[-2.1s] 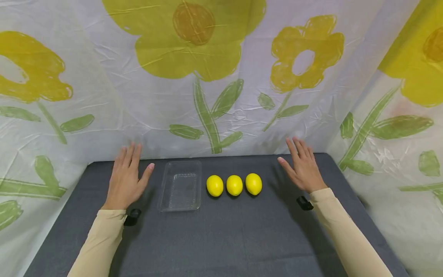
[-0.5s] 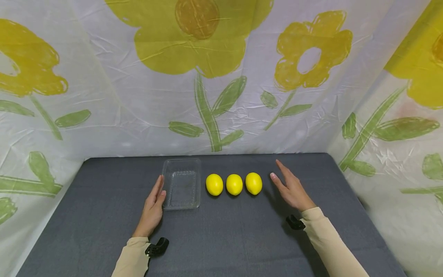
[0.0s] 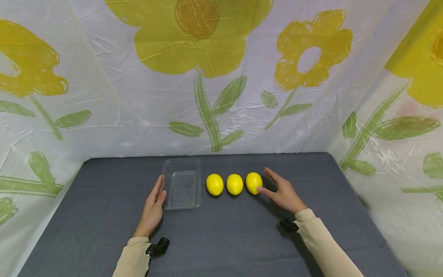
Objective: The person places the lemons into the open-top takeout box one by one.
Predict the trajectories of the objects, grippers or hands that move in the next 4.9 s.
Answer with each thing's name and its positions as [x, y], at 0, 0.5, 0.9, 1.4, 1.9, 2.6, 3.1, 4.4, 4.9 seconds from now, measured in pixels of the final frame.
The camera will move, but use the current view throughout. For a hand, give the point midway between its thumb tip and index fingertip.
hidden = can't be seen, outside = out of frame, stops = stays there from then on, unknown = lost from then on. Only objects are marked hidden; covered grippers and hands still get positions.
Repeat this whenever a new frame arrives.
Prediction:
yellow lemon: [254, 183] [254, 183] [255, 182] [255, 178] [237, 175] [202, 176] [187, 177] [179, 189] [178, 191]
right hand: [257, 178] [251, 183] [250, 183] [252, 179] [233, 176] [198, 178] [184, 178] [175, 189] unknown

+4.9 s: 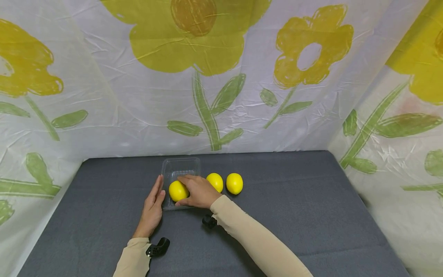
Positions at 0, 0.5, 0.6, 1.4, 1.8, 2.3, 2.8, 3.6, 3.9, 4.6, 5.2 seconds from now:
yellow lemon: [235, 183] [235, 183] [235, 183] [235, 183] [235, 183] [235, 183] [235, 183] [235, 183] [235, 183] [234, 184] [231, 173]

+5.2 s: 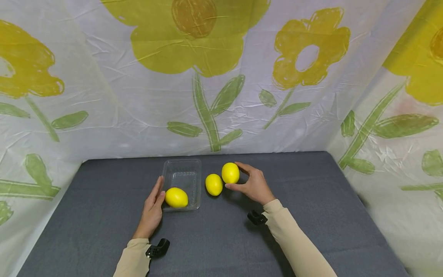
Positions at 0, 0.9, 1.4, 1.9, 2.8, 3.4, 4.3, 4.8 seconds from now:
yellow lemon: [230, 173] [192, 172] [185, 172] [184, 174] [183, 173] [184, 175] stops
right hand: [226, 174] [187, 173] [180, 172] [179, 174] [177, 173] [176, 172] [185, 170] [207, 173]

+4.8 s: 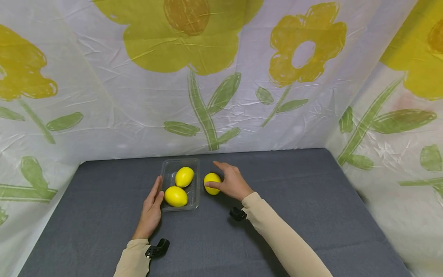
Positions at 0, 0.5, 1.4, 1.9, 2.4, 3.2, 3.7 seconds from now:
yellow lemon: [213, 183] [213, 182] [204, 173] [190, 179] [185, 182] stops
right hand: [205, 172] [208, 180] [200, 171] [186, 176] [184, 178] [182, 181] [181, 182]

